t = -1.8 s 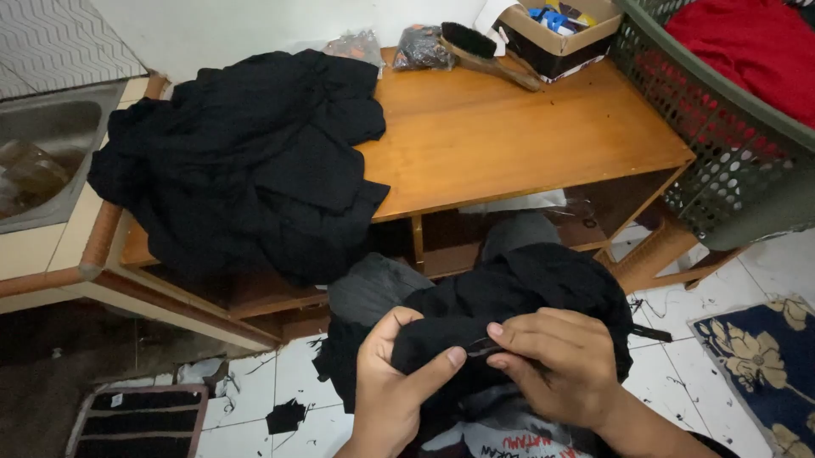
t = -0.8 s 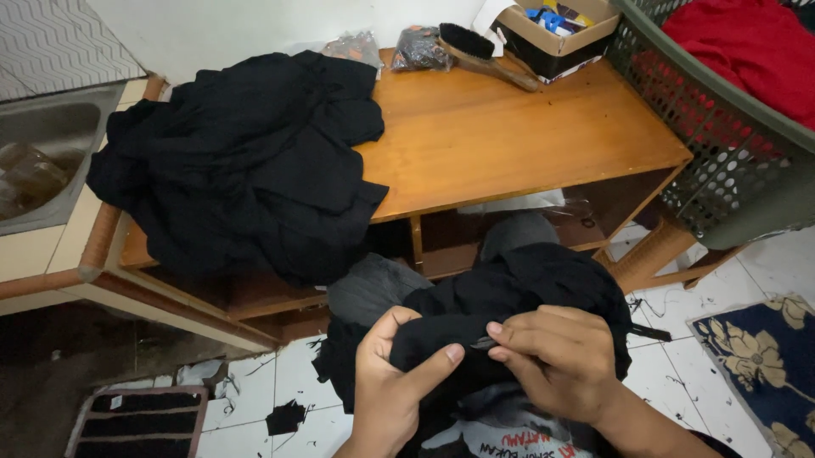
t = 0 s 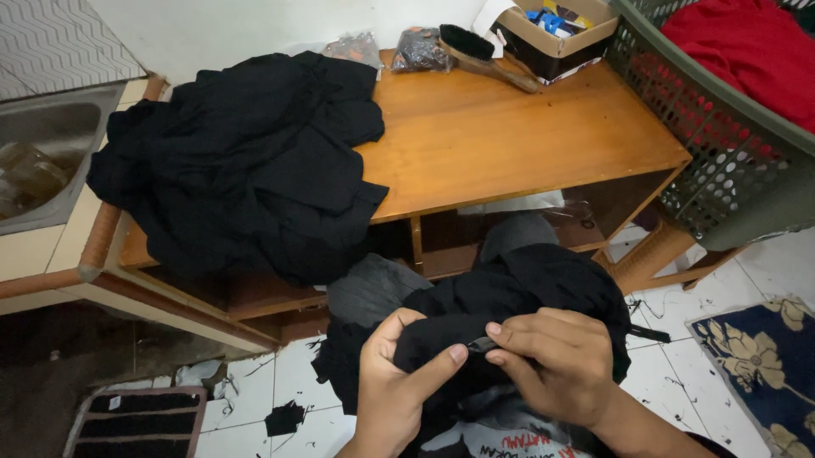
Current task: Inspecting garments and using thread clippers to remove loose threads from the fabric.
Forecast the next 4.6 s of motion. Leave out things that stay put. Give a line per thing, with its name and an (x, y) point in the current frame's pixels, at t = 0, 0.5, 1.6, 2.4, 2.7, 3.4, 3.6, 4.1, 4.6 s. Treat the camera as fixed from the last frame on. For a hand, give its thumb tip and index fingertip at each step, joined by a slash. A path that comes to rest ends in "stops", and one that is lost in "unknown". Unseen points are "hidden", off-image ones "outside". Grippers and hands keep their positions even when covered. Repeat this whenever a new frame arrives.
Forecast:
black shirt: (490, 309) (491, 309) (484, 324) (488, 329) (486, 328) (427, 343) (430, 345) (481, 325) (420, 326)
thread clippers: (484, 343) (498, 341) (568, 325) (568, 339) (545, 325) hidden hidden hidden hidden
left hand: (464, 347)/(437, 344) (461, 343)/(437, 346) (436, 330)/(462, 317) (441, 334)/(471, 319) (456, 344)/(455, 336) (83, 348)/(112, 337) (150, 299)/(173, 309) (478, 383)/(466, 370) (232, 301)/(225, 288)
right hand: (486, 348)/(493, 341) (504, 347)/(504, 333) (532, 310)/(519, 312) (539, 326)/(518, 302) (506, 326)/(512, 335) (516, 343)/(511, 331) (541, 414)/(499, 405) (520, 383)/(514, 391) (653, 288)/(658, 275)

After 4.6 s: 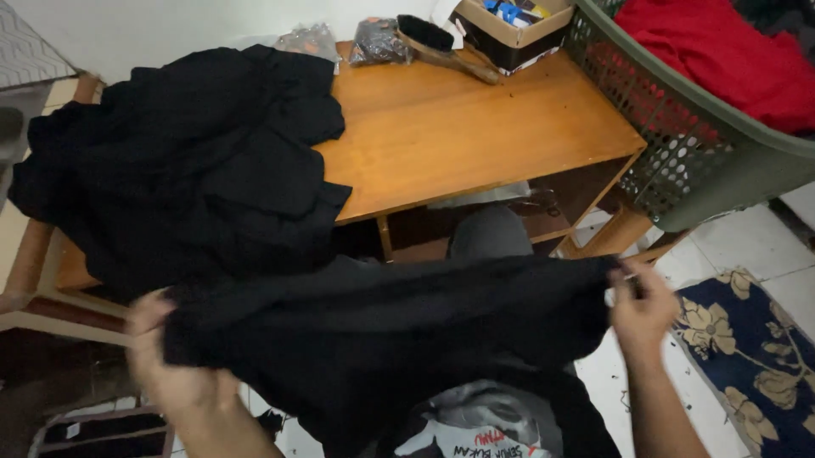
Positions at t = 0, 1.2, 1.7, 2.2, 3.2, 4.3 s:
black shirt: (388, 331) (481, 348) (315, 242) (269, 208) (172, 137) (153, 135)
thread clippers: hidden (625, 194) (522, 224) (524, 226) (542, 223) (507, 132)
left hand: (179, 322)/(169, 308) (452, 346)/(464, 319) (110, 141)/(78, 121) unknown
right hand: (616, 275)/(620, 262) (620, 206)/(630, 171) (528, 227)/(530, 205) (519, 224)/(521, 208) (536, 216)/(537, 206) (610, 31)/(608, 32)

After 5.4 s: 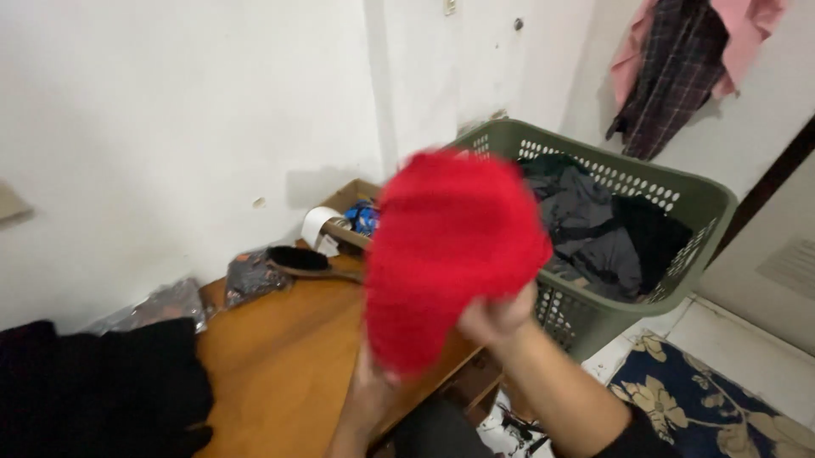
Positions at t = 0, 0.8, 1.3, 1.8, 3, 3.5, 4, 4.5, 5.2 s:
red shirt: (448, 248) outside outside outside outside outside outside outside outside
right hand: (521, 254)/(505, 235) outside outside outside outside outside outside outside outside

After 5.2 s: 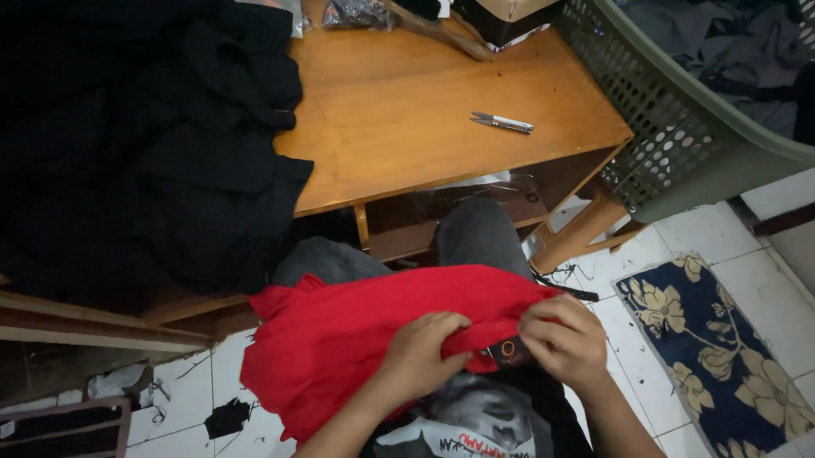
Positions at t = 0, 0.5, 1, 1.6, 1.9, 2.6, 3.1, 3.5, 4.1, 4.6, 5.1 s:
red shirt: (382, 333) (398, 345) (374, 339) (379, 334) (377, 330) (386, 333) (376, 338) (382, 336) (375, 334) (374, 336) (363, 326)
left hand: (469, 355)/(469, 328) (385, 283)/(377, 282) (470, 372)/(473, 336) (429, 314)/(438, 330) (443, 336)/(460, 307) (489, 394)/(475, 386) (456, 334)/(455, 350) (480, 352)/(486, 349) (467, 337)/(475, 316) (479, 348)/(478, 321) (452, 320)/(453, 308)
right hand: (518, 325)/(524, 332) (539, 348)/(549, 352) (524, 322)/(533, 329) (482, 389)/(480, 382) (503, 348)/(502, 343) (511, 333)/(496, 321) (497, 325)/(488, 314) (479, 340)/(475, 316) (479, 339)/(475, 330) (490, 323)/(481, 325) (513, 140)/(520, 110)

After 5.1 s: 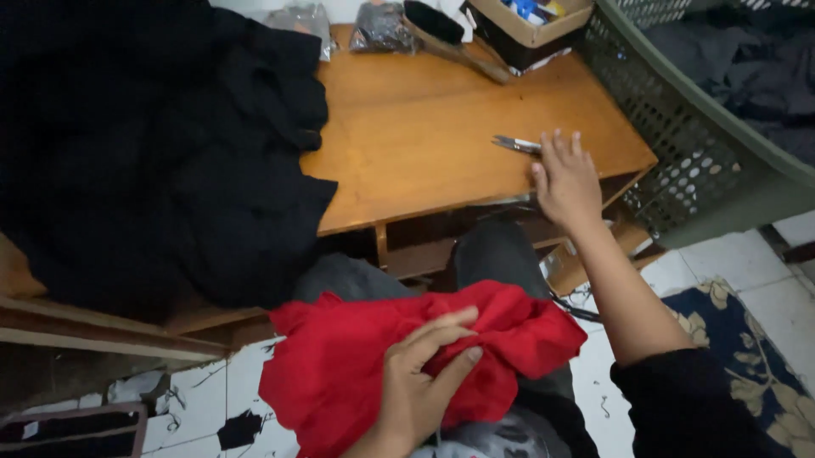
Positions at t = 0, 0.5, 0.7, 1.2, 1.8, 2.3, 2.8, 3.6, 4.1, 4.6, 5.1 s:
thread clippers: (523, 146) (525, 178) (538, 275) (521, 370) (507, 372) (511, 370) (554, 364) (658, 303) (641, 274) (652, 310) (614, 377)
red shirt: (388, 350) (373, 341) (373, 346) (397, 354) (401, 351) (403, 350) (402, 350) (425, 338) (421, 335) (421, 345) (407, 361)
left hand: (478, 348)/(478, 335) (460, 342)/(459, 328) (460, 351)/(456, 331) (481, 363)/(476, 354) (482, 363)/(479, 353) (485, 362)/(479, 353) (478, 355)/(493, 335) (496, 406)/(487, 375) (463, 386)/(490, 352) (458, 403)/(484, 407) (484, 359)/(473, 399)
right hand: (537, 164)/(545, 135) (548, 190)/(559, 195) (542, 302)/(517, 253) (527, 378)/(496, 350) (512, 382)/(498, 352) (521, 379)/(501, 363) (506, 377)/(509, 325) (617, 277)/(612, 273) (608, 253)/(604, 250) (602, 291)/(598, 292) (568, 357)/(565, 344)

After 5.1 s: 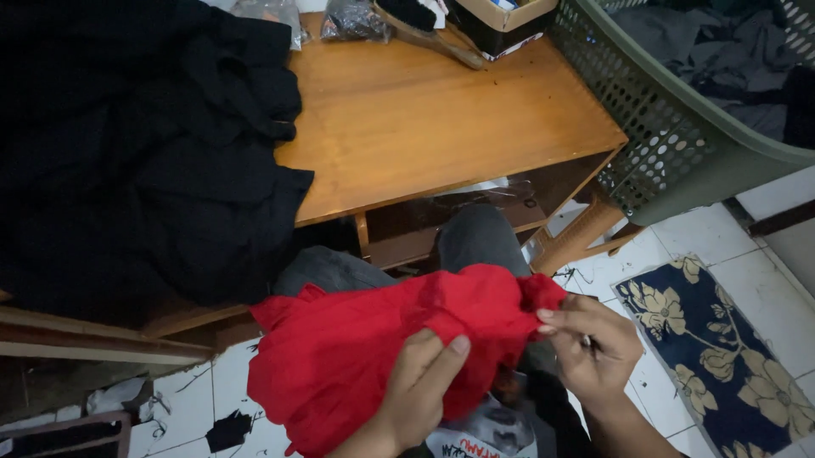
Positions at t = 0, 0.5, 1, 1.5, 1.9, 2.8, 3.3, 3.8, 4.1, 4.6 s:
thread clippers: (587, 342) (573, 360) (538, 393) (513, 416) (549, 404) (535, 354) (527, 354) (519, 360) (517, 357) (540, 359)
left hand: (465, 337)/(455, 377) (474, 355)/(477, 377) (480, 364)/(486, 369) (486, 354)/(488, 353) (475, 352)/(469, 381) (480, 351)/(480, 339) (485, 360)/(443, 390) (491, 362)/(489, 354) (491, 360)/(489, 356) (483, 359)/(481, 351)
right hand: (545, 329)/(542, 317) (534, 363)/(537, 329) (486, 359)/(485, 336) (509, 371)/(486, 352) (508, 354)/(498, 350) (503, 350)/(496, 339) (534, 358)/(517, 332) (523, 363)/(515, 341) (522, 359)/(514, 339) (506, 348)/(486, 343)

